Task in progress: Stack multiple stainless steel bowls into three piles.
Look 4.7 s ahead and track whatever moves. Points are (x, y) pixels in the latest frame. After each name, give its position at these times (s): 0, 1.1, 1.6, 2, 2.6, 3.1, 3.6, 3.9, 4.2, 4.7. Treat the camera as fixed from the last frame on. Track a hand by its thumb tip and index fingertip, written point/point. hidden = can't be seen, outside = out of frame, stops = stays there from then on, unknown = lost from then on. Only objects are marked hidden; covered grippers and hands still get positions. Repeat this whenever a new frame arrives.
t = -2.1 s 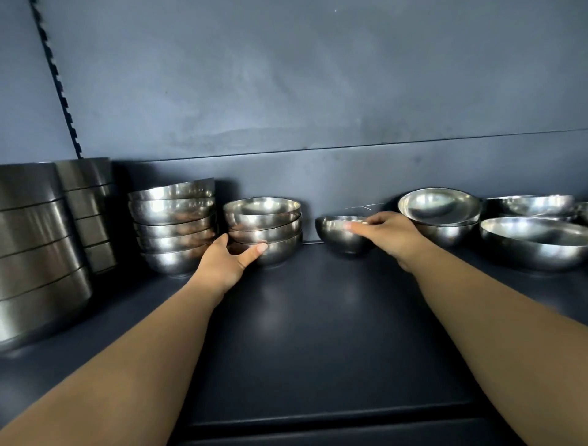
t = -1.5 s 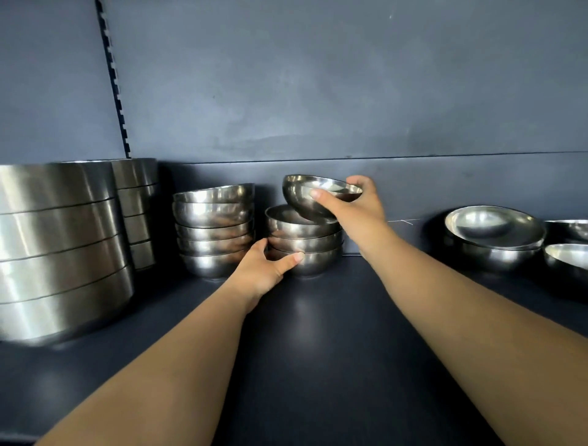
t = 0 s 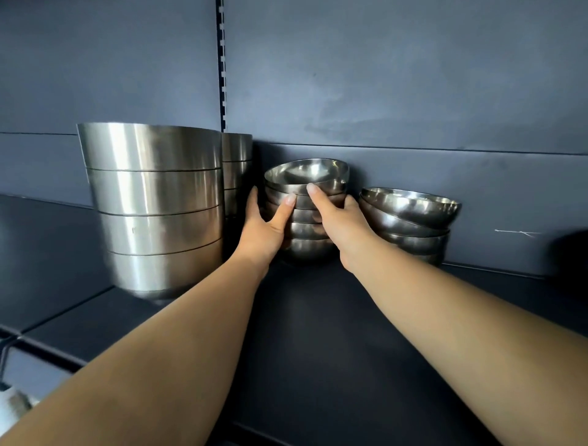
left hand: (291, 192)/(256, 183) (290, 196)/(260, 189) (292, 196)/(260, 189) (292, 196)/(259, 191) (318, 188)/(282, 163) outside outside outside outside outside
right hand: (303, 183)/(322, 198) (309, 172)/(339, 176) (308, 169)/(342, 169) (309, 166)/(337, 177) (428, 196)/(439, 175) unknown

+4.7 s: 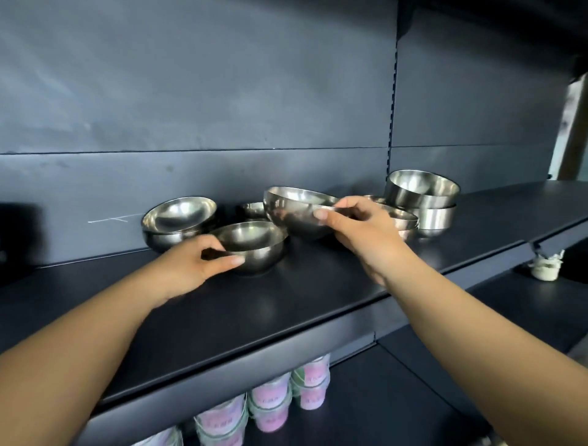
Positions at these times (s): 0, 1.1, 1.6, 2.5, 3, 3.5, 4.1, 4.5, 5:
stainless steel bowl: (301, 211) (240, 238) (68, 210) outside outside outside outside outside outside
stainless steel bowl: (248, 246) (239, 273) (89, 255) outside outside outside outside outside outside
left hand: (244, 257)/(232, 261) (215, 256)/(219, 245) (36, 233)/(35, 235) outside outside outside outside outside outside
right hand: (310, 210)/(329, 211) (251, 249)/(254, 235) (82, 222)/(122, 207) outside outside outside outside outside outside

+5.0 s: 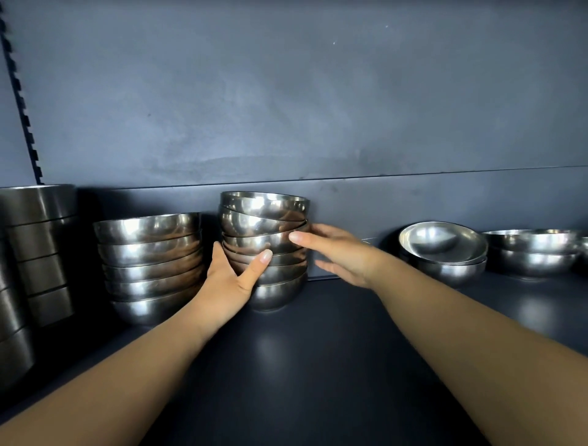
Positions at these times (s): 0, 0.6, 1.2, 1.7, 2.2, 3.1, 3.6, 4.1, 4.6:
pair of nested steel bowls: (444, 251) (443, 254) (445, 268) (439, 269) (431, 236) (143, 152) (142, 187) (143, 205) (148, 209)
left hand: (271, 245)/(231, 234) (400, 327)/(370, 313) (484, 285)/(374, 238) (443, 275)/(436, 272) (449, 247)/(429, 242) (141, 137)/(124, 156) (139, 175)/(99, 187) (141, 198)/(90, 196) (140, 209)/(82, 196)
right hand: (287, 238)/(287, 234) (460, 262)/(444, 247) (470, 251)/(477, 246) (469, 252)/(483, 243) (483, 225)/(466, 210) (170, 122)/(187, 108) (148, 139)/(168, 159) (172, 154)/(174, 171) (190, 160)/(178, 192)

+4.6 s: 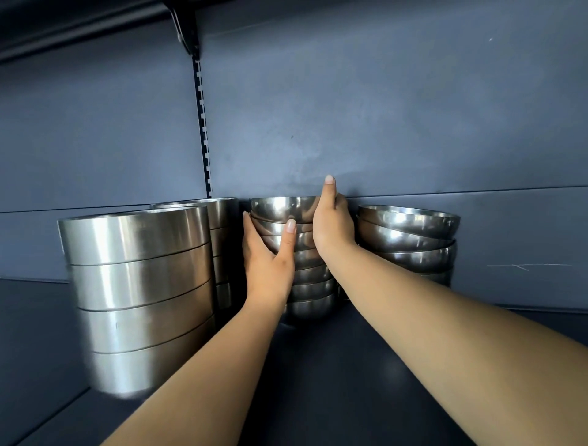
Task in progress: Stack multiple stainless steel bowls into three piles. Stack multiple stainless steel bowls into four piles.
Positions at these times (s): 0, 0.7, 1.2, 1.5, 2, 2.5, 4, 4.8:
left hand: (290, 220)/(244, 208) (297, 231)/(248, 218) (299, 230)/(242, 208) (278, 214)/(233, 201) (431, 262)/(399, 236) outside unknown
right hand: (331, 176)/(314, 205) (331, 168)/(310, 201) (330, 164)/(310, 203) (323, 170)/(318, 194) (474, 202)/(473, 179) outside unknown

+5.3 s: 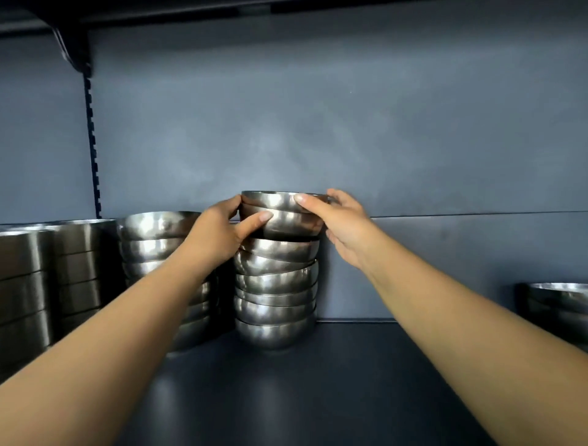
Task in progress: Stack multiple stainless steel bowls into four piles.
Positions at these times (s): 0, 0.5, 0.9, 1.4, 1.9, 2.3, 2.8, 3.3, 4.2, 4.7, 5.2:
stainless steel bowl: (280, 249) (276, 238) (274, 240) (275, 238) (276, 246) (276, 245) (277, 239) stops
pair of nested steel bowls: (284, 212) (277, 218) (271, 218) (274, 217) (274, 221) (275, 220) (280, 219) (275, 219) (265, 219) (274, 218) (273, 218)
left hand: (267, 214)/(262, 215) (276, 240)/(248, 224) (276, 258)/(246, 232) (283, 280)/(251, 236) (275, 285)/(265, 245) (277, 285)/(265, 262) (276, 277)/(263, 258) (278, 279)/(257, 241) (264, 265)/(241, 250) (283, 284)/(239, 232) (285, 297)/(236, 228)
right hand: (295, 198)/(314, 196) (272, 235)/(291, 222) (273, 232)/(306, 213) (274, 225)/(311, 212) (275, 234)/(294, 219) (283, 242)/(291, 251) (288, 241)/(292, 252) (287, 237)/(292, 243) (285, 272)/(288, 266) (289, 286)/(289, 280) (294, 285)/(292, 274)

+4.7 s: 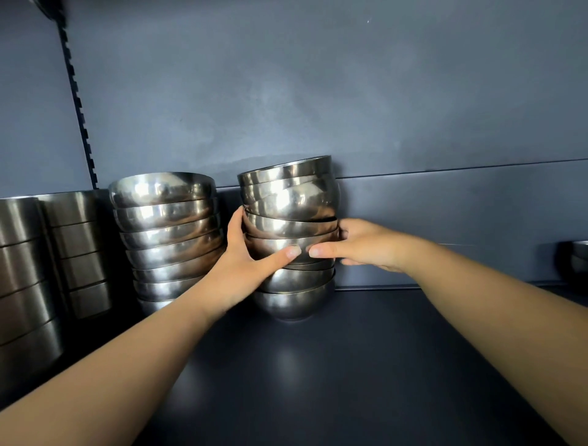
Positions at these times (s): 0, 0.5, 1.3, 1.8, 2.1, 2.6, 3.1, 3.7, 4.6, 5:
stainless steel bowl: (290, 203) (289, 202) (291, 203) (290, 205) (289, 205) (288, 205) (287, 191) (292, 200) (289, 208) (288, 207)
stainless steel bowl: (288, 227) (277, 223) (276, 224) (270, 225) (271, 225) (274, 224) (289, 218) (290, 226) (289, 226) (296, 226)
pair of nested steel bowls: (286, 175) (286, 173) (288, 175) (288, 176) (287, 175) (284, 174) (280, 160) (280, 174) (287, 174) (287, 173)
left hand: (299, 249)/(247, 196) (302, 264)/(243, 192) (300, 259)/(235, 198) (308, 271)/(241, 201) (299, 269)/(262, 220) (286, 227)/(260, 192) (285, 217)/(269, 195) (304, 241)/(263, 205) (292, 244)/(275, 221) (293, 213)/(242, 174)
right hand: (306, 252)/(305, 246) (313, 249)/(308, 240) (309, 247)/(317, 247) (304, 243)/(314, 239) (307, 241)/(317, 238) (304, 236)/(302, 219) (306, 211)/(310, 202) (313, 221)/(309, 206) (309, 200)/(307, 213) (308, 195)/(307, 206)

